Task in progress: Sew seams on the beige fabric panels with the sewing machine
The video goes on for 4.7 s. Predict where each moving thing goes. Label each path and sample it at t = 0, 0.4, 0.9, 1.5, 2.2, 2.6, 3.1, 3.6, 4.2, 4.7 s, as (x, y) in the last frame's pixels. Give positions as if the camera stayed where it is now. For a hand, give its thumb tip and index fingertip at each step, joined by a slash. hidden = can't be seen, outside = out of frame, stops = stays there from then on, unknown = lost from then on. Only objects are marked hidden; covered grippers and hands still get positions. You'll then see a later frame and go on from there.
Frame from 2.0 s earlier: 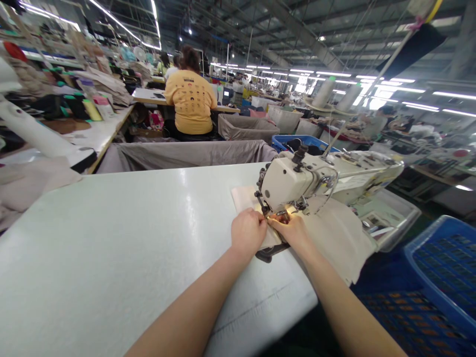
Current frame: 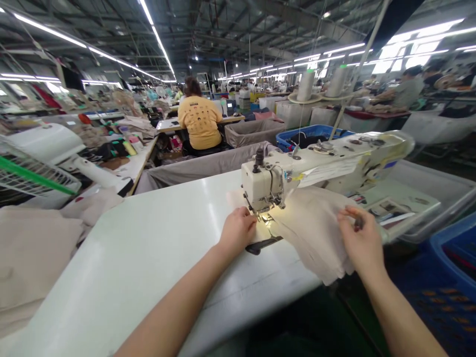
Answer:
small folded beige fabric panel: (240, 206) (259, 229) (258, 231) (260, 233) stops
large beige fabric panels: (319, 230) (330, 224) (330, 224) (330, 224) (330, 224) (330, 224) (330, 224) (330, 224) (330, 224) hidden
left hand: (254, 223)/(257, 225) (254, 226)/(260, 224) (256, 228)/(260, 223) (257, 232)/(262, 224) (257, 232)/(262, 223) (257, 232)/(262, 225) (257, 232)/(262, 225) (257, 230)/(262, 225) (260, 231)/(264, 228) (261, 232)/(265, 228)
right hand: (338, 215)/(345, 211) (276, 239)/(268, 238) (272, 245)/(268, 246) (274, 246)/(269, 247) (275, 246)/(270, 248) (276, 246)/(269, 248) (277, 247)/(270, 249) (274, 244)/(269, 247) (278, 224)/(273, 229) unknown

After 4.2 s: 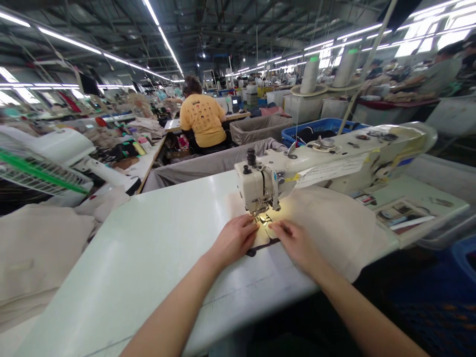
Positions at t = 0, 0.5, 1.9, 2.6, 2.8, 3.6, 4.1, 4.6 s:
small folded beige fabric panel: (259, 234) (259, 233) (247, 222) (243, 219) (242, 219) (243, 219) (243, 219) (246, 224)
left hand: (256, 233)/(261, 229) (257, 233)/(262, 229) (261, 251)/(264, 249) (262, 246)/(261, 250) (262, 246)/(262, 250) (262, 246)/(260, 251) (262, 246)/(259, 250) (263, 254)/(263, 252)

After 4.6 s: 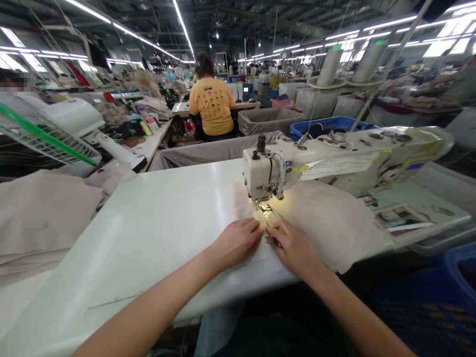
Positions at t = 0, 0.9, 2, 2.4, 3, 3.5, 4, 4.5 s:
small folded beige fabric panel: (246, 210) (246, 207) (240, 194) (239, 191) (238, 191) (238, 192) (238, 190) (219, 218)
left hand: (260, 239)/(260, 238) (258, 236)/(263, 233) (253, 215)/(257, 217) (253, 213)/(257, 213) (250, 213)/(258, 208) (250, 212)/(258, 210) (250, 212)/(256, 206) (250, 225)/(254, 222)
right hand: (273, 240)/(266, 232) (272, 234)/(265, 231) (266, 225)/(259, 219) (266, 230)/(260, 220) (266, 230)/(260, 219) (265, 229)/(259, 222) (264, 227)/(259, 222) (272, 230)/(266, 226)

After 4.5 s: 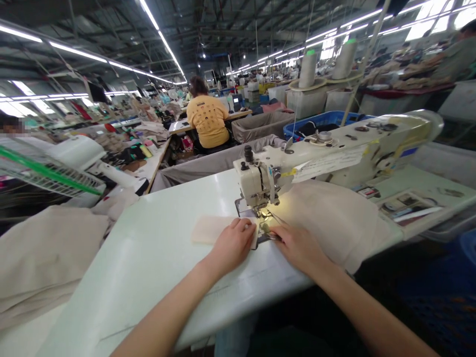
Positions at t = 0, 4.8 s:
small folded beige fabric panel: (221, 231) (236, 234)
right hand: (275, 237)/(269, 233) (287, 280)/(275, 280)

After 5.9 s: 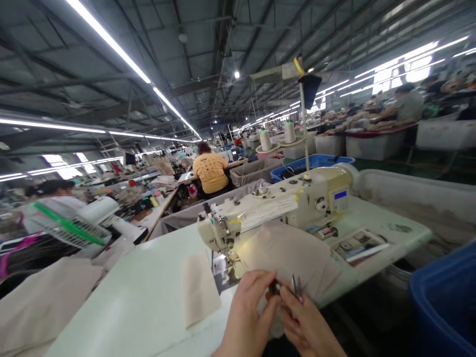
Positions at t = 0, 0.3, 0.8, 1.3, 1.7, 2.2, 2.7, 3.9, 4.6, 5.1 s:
thread snips: (297, 289) (304, 275) (300, 267) (300, 270) (300, 267) (318, 239) (290, 164) hidden (276, 175) hidden
metal bobbin case: (274, 288) (282, 275) (272, 268) (242, 288) stops
silver bobbin: hidden hidden (291, 277) (282, 272) (282, 264) (297, 243) (274, 175) hidden hidden hidden
left hand: (275, 294)/(279, 275) (283, 281)/(286, 265) (273, 271)/(273, 257) (242, 289)/(244, 272) (256, 235)/(259, 224) (266, 195)/(262, 197) (253, 194)/(252, 197) (246, 195)/(243, 204) (245, 202)/(242, 212) (242, 198)/(240, 207)
right hand: (280, 289)/(272, 300) (288, 277)/(285, 283) (286, 261)/(278, 268) (276, 277)/(276, 253) (276, 270)/(277, 262) (298, 235)/(292, 238) (272, 175)/(271, 171) (265, 189)/(273, 196) (274, 185)/(275, 190) (266, 183)/(267, 188)

